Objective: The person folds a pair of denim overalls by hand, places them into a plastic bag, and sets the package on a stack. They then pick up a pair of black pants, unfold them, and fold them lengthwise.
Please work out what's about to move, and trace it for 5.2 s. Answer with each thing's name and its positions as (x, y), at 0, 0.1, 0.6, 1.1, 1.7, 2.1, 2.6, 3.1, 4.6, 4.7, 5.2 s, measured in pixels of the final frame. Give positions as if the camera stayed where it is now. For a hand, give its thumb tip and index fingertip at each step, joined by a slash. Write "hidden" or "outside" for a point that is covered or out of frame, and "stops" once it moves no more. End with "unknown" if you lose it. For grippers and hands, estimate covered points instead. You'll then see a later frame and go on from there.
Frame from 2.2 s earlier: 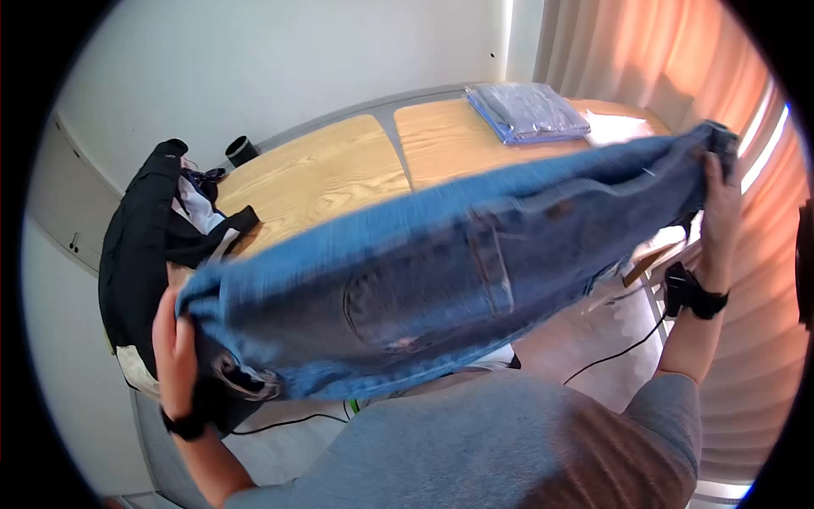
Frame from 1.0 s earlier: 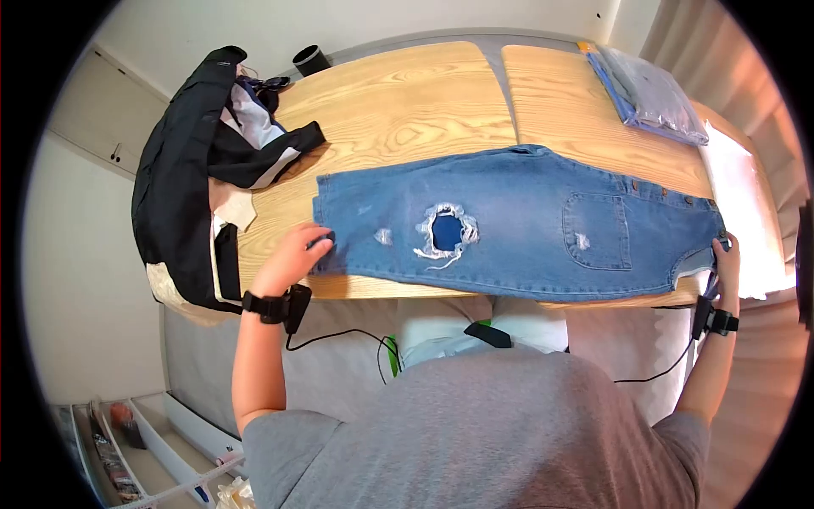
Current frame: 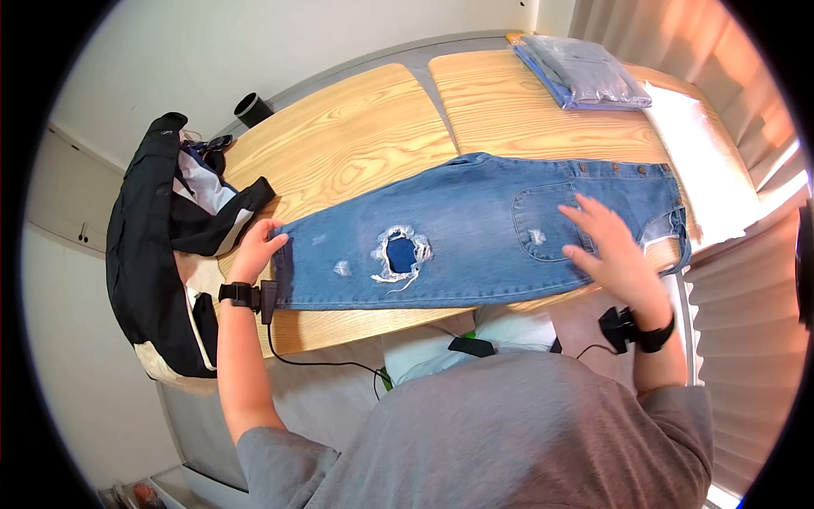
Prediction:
blue denim overalls: (483, 232) (482, 233) (479, 235) (479, 236) (479, 229) (478, 227) (473, 216) (468, 227) (488, 223) (490, 223) (503, 224)
left hand: (284, 231)/(279, 225) (285, 235)/(281, 229) (286, 232)/(280, 225) (286, 231)/(280, 225) (287, 230)/(281, 225) (286, 231)/(281, 227) (284, 228)/(279, 220) (280, 249)/(275, 240) (423, 158)/(422, 159) (421, 157)/(420, 158) (439, 322)/(449, 271)
right hand: (575, 241)/(574, 201) (566, 220)/(552, 181) (467, 163)/(469, 149) (468, 152)/(467, 147) (484, 146)/(471, 156) (488, 149)/(474, 150) (470, 142)/(469, 143) (454, 154)/(458, 149) (552, 247)/(563, 218) (555, 252)/(563, 223) (638, 228)/(623, 207)

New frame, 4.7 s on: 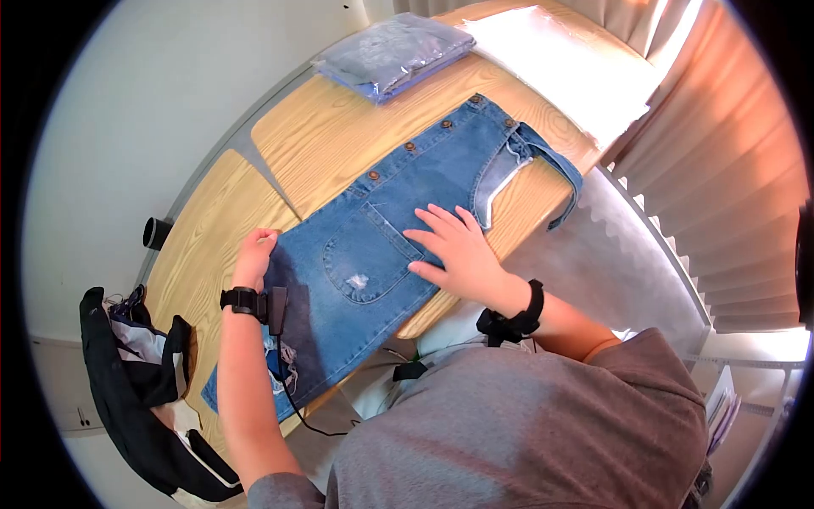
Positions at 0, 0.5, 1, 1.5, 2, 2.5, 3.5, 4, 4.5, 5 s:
blue denim overalls: (352, 263) (356, 264) (357, 263) (357, 262) (358, 263) (361, 264) (347, 272) (339, 272) (328, 264) (324, 276)
left hand: (275, 234)/(276, 234) (351, 375)/(334, 329) (350, 369)/(336, 328) unknown
right hand: (417, 262)/(409, 230) (506, 178)/(479, 167) (557, 158)/(559, 139) (603, 83)/(601, 80) (625, 98)/(621, 84) (573, 129)/(560, 121) (463, 223)/(434, 206) (442, 214)/(413, 214) (431, 185)/(391, 185) (440, 201)/(394, 195)

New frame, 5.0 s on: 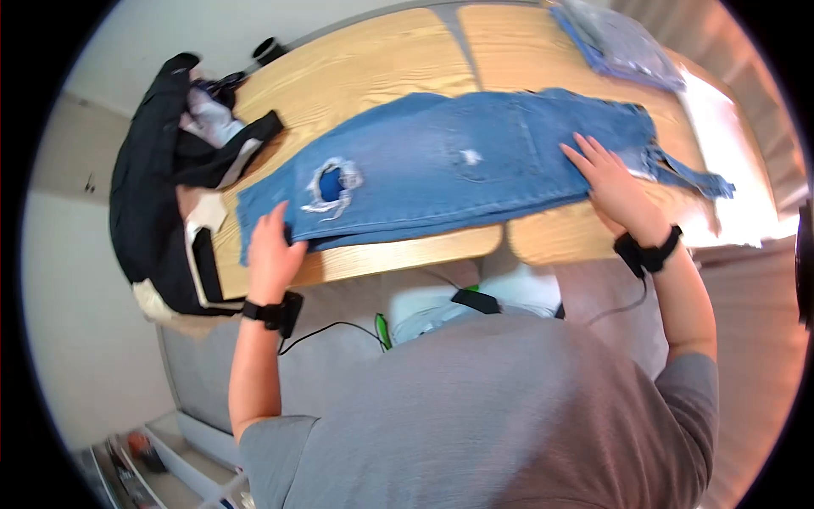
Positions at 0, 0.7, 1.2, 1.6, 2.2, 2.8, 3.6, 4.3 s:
blue denim overalls: (464, 159) (425, 162) (426, 162) (426, 161) (424, 161) (421, 164) (437, 175) (467, 163)
left hand: (295, 237)/(284, 202) (257, 247)/(264, 227) (239, 194)/(240, 180) (222, 199)/(225, 208) (221, 220)/(220, 207) (228, 217)/(234, 218) (247, 255)/(230, 234) (373, 238)/(360, 199)
right hand: (599, 180)/(568, 144) (601, 180)/(565, 142) (600, 178)/(565, 143) (602, 178)/(565, 142) (600, 180)/(563, 141) (605, 189)/(568, 143) (608, 190)/(566, 163) (533, 216)/(527, 175)

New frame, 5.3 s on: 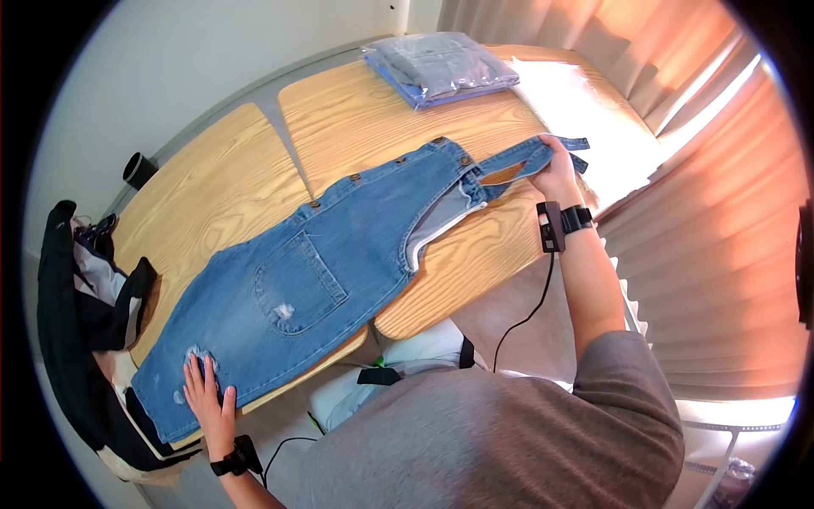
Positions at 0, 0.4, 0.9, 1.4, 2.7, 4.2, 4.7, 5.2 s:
blue denim overalls: (295, 282) (293, 284) (299, 269) (287, 279) (269, 325) (292, 305) (301, 300) (308, 295)
left hand: (231, 385)/(206, 354) (223, 376)/(198, 340) (392, 281)/(369, 206) unknown
right hand: (540, 131)/(533, 133) (473, 147)/(476, 158) (468, 149)/(468, 146) (439, 138)/(434, 128) (316, 286)/(288, 256) (353, 190)/(338, 187) (399, 286)/(404, 205) (428, 259)/(405, 233)

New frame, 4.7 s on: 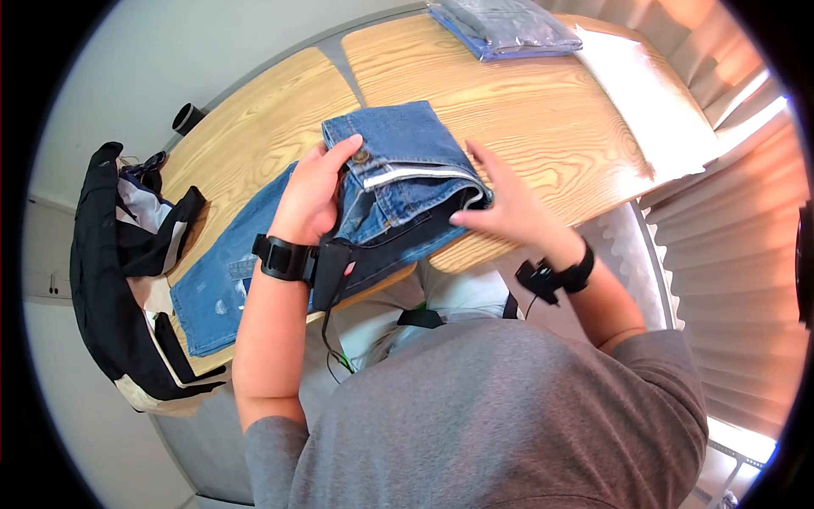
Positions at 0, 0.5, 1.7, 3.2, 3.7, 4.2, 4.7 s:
blue denim overalls: (356, 216) (363, 216) (336, 225) (307, 233) (297, 240) (309, 237) (337, 227)
left hand: (358, 132)/(367, 131) (354, 150)/(354, 157) (343, 184)/(345, 185) (328, 268)/(326, 222) (189, 277)/(192, 249) (308, 297)/(304, 256) (327, 286)/(323, 249)
right hand: (457, 215)/(469, 137) (487, 196)/(467, 167) (414, 129)/(419, 127) (399, 221)/(388, 183) (400, 219)/(387, 183) (416, 197)/(415, 152) (464, 171)/(460, 171)

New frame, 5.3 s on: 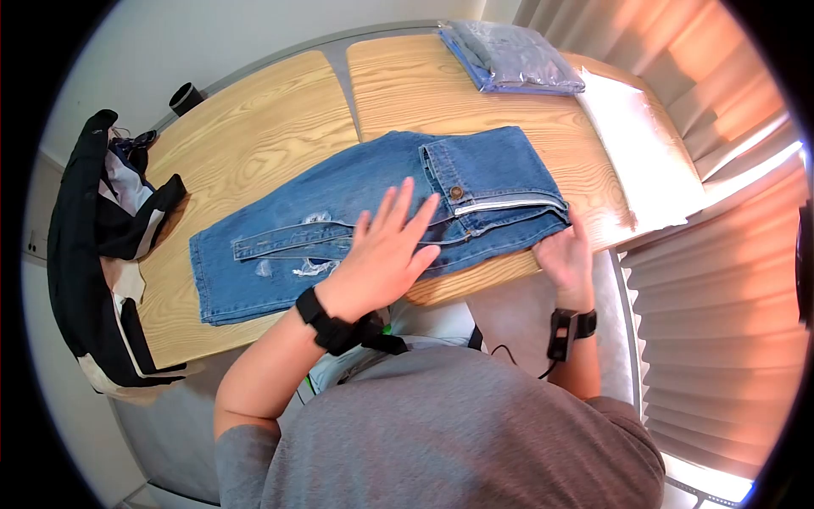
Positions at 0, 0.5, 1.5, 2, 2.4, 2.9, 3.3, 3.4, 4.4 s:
blue denim overalls: (382, 210) (381, 213) (305, 235) (301, 243) (300, 244) (302, 245) (297, 251) (308, 244) (351, 203)
left hand: (434, 247)/(429, 197) (451, 239)/(449, 193) (312, 332)/(318, 317) (283, 290)/(269, 248) (319, 280)/(312, 207) (291, 262)/(287, 217) (207, 293)/(200, 290) (209, 289)/(203, 288) (379, 194)/(366, 180)
right hand: (569, 203)/(547, 191) (502, 203)/(498, 187) (363, 273)/(329, 236) (388, 254)/(348, 245) (362, 217)/(337, 169) (367, 215)/(341, 175) (314, 281)/(296, 251) unknown

